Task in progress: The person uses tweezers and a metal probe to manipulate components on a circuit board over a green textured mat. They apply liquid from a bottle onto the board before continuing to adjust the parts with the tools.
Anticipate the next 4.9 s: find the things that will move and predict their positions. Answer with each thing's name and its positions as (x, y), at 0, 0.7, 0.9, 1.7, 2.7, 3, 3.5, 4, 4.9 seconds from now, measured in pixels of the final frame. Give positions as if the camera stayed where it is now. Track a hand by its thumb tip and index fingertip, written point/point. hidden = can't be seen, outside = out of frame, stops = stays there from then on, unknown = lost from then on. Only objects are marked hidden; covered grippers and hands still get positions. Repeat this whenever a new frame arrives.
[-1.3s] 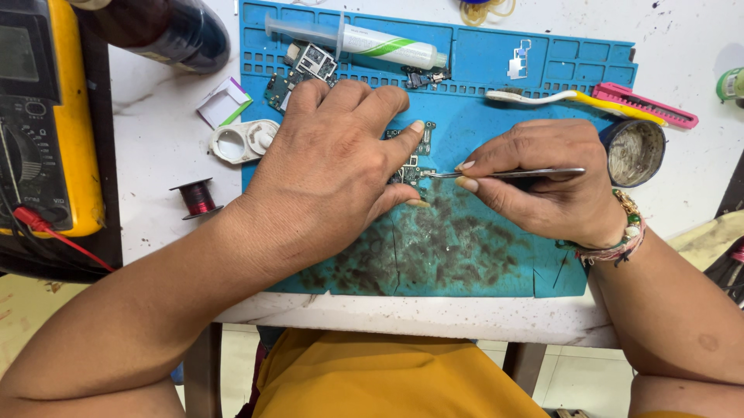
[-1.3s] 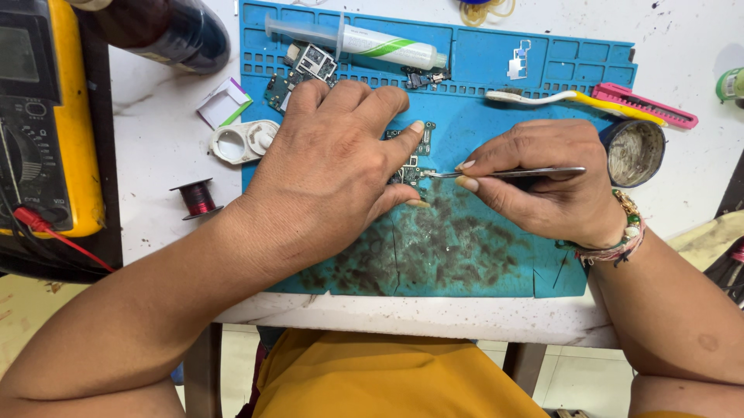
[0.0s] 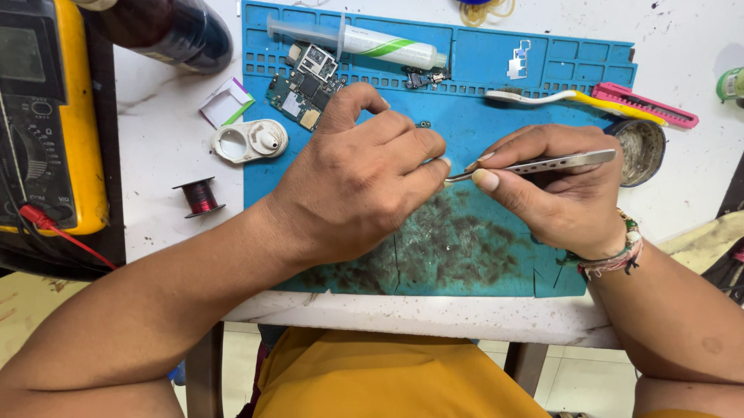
curved metal tweezers: (530, 167) (530, 157) (531, 157) (533, 167) (514, 180) (521, 174) (537, 157) (540, 154) (564, 149)
left hand: (419, 172)/(429, 174) (437, 152)/(407, 143) (419, 133)/(421, 133) (432, 164)/(409, 154) (406, 147)/(392, 164) (420, 154)/(415, 154) (430, 153)/(432, 159) (418, 148)/(435, 148) (436, 150)/(425, 153)
right hand: (484, 177)/(492, 165) (480, 147)/(494, 140) (483, 148)/(496, 136) (479, 169)/(488, 151) (460, 176)/(472, 161) (470, 172)/(475, 160) (486, 164)/(489, 152) (489, 163)/(494, 151) (518, 150)/(523, 142)

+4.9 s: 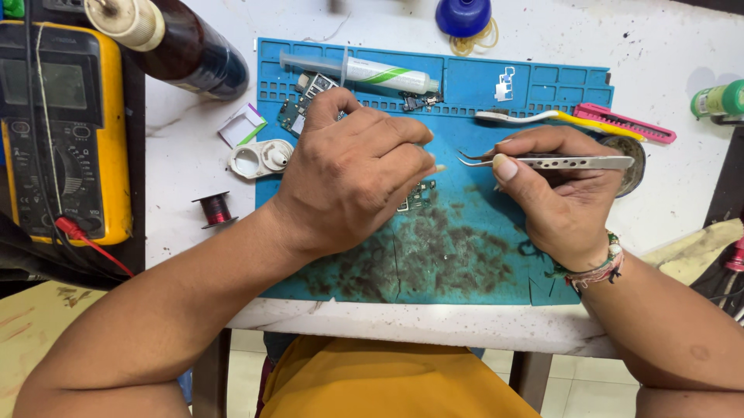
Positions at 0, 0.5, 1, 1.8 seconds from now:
curved metal tweezers: (546, 163) (520, 177) (514, 178) (529, 173)
left hand: (427, 163)/(417, 166) (436, 177)/(424, 167) (437, 182)/(421, 172) (432, 214)/(430, 145)
right hand: (505, 164)/(510, 157) (476, 184)/(481, 168) (470, 184)/(475, 171) (476, 173)/(485, 166)

